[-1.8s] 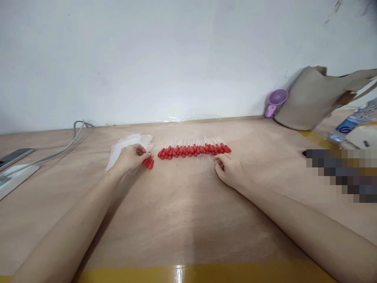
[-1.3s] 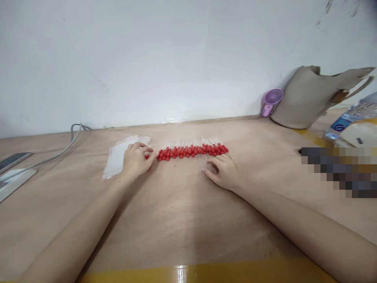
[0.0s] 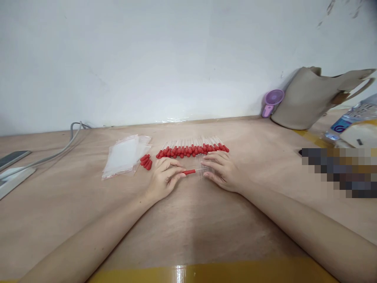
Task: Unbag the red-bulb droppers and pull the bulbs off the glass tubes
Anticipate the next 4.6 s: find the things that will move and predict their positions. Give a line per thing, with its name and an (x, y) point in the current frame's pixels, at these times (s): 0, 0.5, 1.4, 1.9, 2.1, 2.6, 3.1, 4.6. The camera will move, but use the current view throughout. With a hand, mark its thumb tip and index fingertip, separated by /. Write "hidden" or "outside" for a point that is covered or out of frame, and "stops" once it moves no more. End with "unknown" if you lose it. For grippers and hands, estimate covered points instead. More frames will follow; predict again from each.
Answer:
red rubber bulb: (188, 172) (189, 177) (192, 180) (191, 181) (191, 182) (190, 180) (182, 169) hidden
clear glass dropper tube: (201, 170) (198, 176) (198, 178) (199, 180) (199, 181) (199, 180) (205, 158) hidden
left hand: (183, 173)/(186, 171) (196, 182)/(197, 172) (195, 181)/(198, 179) (192, 183)/(195, 182) (193, 185)/(195, 182) (192, 184)/(194, 182) (182, 173)/(185, 169) (160, 150)/(157, 149)
right hand: (205, 174)/(201, 165) (204, 178)/(200, 174) (204, 181)/(198, 178) (206, 183)/(199, 179) (207, 184)/(199, 179) (207, 182)/(199, 177) (214, 165)/(207, 159) (203, 170)/(208, 168)

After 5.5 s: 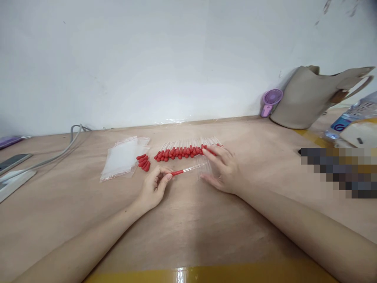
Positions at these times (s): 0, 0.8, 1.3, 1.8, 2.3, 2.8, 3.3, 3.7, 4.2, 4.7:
red rubber bulb: (177, 173) (189, 178) (189, 179) (192, 179) (191, 180) (192, 182) (190, 182) (188, 182) (157, 157) (140, 147)
clear glass dropper tube: (194, 167) (197, 177) (196, 178) (197, 179) (196, 179) (197, 181) (196, 183) (196, 182) (201, 160) hidden
left hand: (170, 175)/(171, 175) (192, 181)/(195, 176) (193, 183)/(195, 176) (192, 182)/(196, 176) (192, 181)/(198, 175) (191, 183)/(197, 181) (188, 184)/(194, 184) (185, 184)/(190, 183) (160, 157)/(164, 153) (140, 148)/(136, 145)
right hand: (203, 175)/(204, 151) (201, 178)/(197, 173) (200, 180)/(193, 174) (199, 182)/(193, 174) (200, 183)/(196, 180) (200, 184)/(197, 181) (202, 185)/(198, 181) (206, 182)/(199, 179) (207, 164)/(200, 158) (195, 165)/(197, 170)

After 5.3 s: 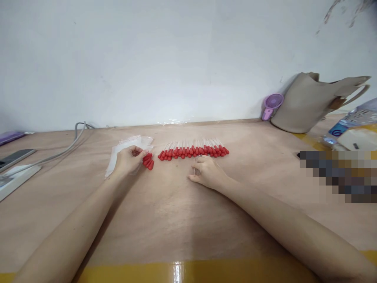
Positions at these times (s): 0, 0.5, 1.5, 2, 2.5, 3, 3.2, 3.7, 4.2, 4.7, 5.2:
red rubber bulb: hidden hidden (175, 146) (186, 173) (188, 177) (191, 177) (192, 178) (193, 179) (191, 181) (189, 181) (176, 166)
clear glass dropper tube: hidden hidden (180, 138) (201, 173) (197, 176) (196, 177) (197, 178) (196, 178) (196, 181) (197, 181) (214, 159)
left hand: (148, 151)/(143, 154) (151, 148)/(148, 151) (174, 147)/(171, 151) (181, 176)/(183, 174) (193, 182)/(195, 173) (192, 181)/(196, 175) (193, 182)/(196, 175) (192, 182)/(194, 179) (191, 183)/(194, 182) (189, 183)/(192, 183) (176, 167)/(179, 165)
right hand: (190, 174)/(196, 174) (188, 183)/(195, 170) (210, 165)/(206, 163) (201, 178)/(197, 161) (201, 178)/(196, 173) (201, 179)/(194, 174) (201, 180)/(194, 175) (200, 181)/(194, 177) (201, 182)/(197, 179) (202, 183)/(199, 179) (221, 164)/(216, 159)

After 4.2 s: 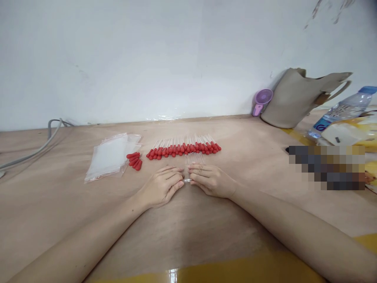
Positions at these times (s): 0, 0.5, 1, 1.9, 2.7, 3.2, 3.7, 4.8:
red rubber bulb: (182, 182) (180, 181) (165, 166) hidden (134, 156) hidden hidden hidden
clear glass dropper tube: (187, 181) (188, 181) (206, 157) hidden hidden hidden hidden hidden
red rubber bulb: hidden hidden hidden hidden (149, 155) (149, 155) (151, 154) (178, 172)
clear glass dropper tube: hidden hidden hidden hidden hidden hidden (156, 145) (191, 165)
left hand: (182, 183)/(185, 182) (179, 184)/(184, 183) (165, 167)/(169, 165) unknown
right hand: (192, 182)/(188, 179) (194, 183)/(190, 179) (213, 162)/(208, 157) (210, 162)/(205, 162) (206, 163)/(206, 167) (206, 162)/(205, 166) (205, 160)/(204, 160) (195, 174)/(191, 160)

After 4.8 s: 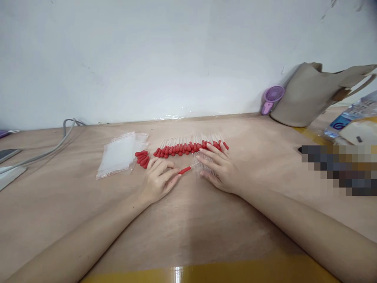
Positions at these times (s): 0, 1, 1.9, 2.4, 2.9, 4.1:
red rubber bulb: (184, 171) (187, 178) (186, 180) (174, 173) (135, 140) hidden
clear glass dropper tube: (197, 164) (192, 177) (192, 179) (202, 164) (215, 156) hidden
left hand: (177, 175)/(180, 172) (189, 182)/(192, 177) (187, 183)/(190, 181) (176, 176)/(179, 175) (136, 144)/(137, 139) (153, 154)/(150, 154)
right hand: (202, 173)/(197, 159) (195, 179)/(188, 175) (198, 182)/(193, 180) (210, 167)/(206, 166) (221, 161)/(216, 159) (208, 165)/(210, 156)

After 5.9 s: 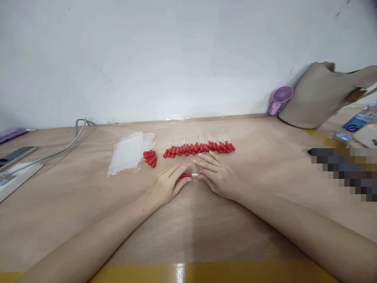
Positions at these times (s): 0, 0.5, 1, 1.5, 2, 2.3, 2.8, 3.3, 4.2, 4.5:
red rubber bulb: (186, 175) (190, 177) (193, 180) (194, 182) (191, 184) (190, 184) (179, 173) (173, 165) (147, 156) (151, 153)
clear glass dropper tube: (196, 175) (195, 177) (197, 180) (198, 182) (197, 183) (197, 184) (200, 169) hidden hidden hidden
left hand: (188, 179)/(189, 169) (192, 181)/(196, 171) (193, 182)/(196, 179) (194, 185)/(196, 183) (190, 186)/(193, 186) (190, 187)/(194, 185) (181, 175)/(181, 173) (174, 168)/(178, 160) (153, 156)/(151, 154) (155, 157)/(155, 155)
right hand: (200, 176)/(195, 174) (199, 180)/(194, 174) (201, 183)/(196, 180) (202, 185)/(198, 181) (203, 187)/(199, 182) (205, 187)/(200, 183) (209, 173)/(204, 169) (200, 161)/(199, 164) (190, 178)/(196, 168) (190, 179)/(197, 170)

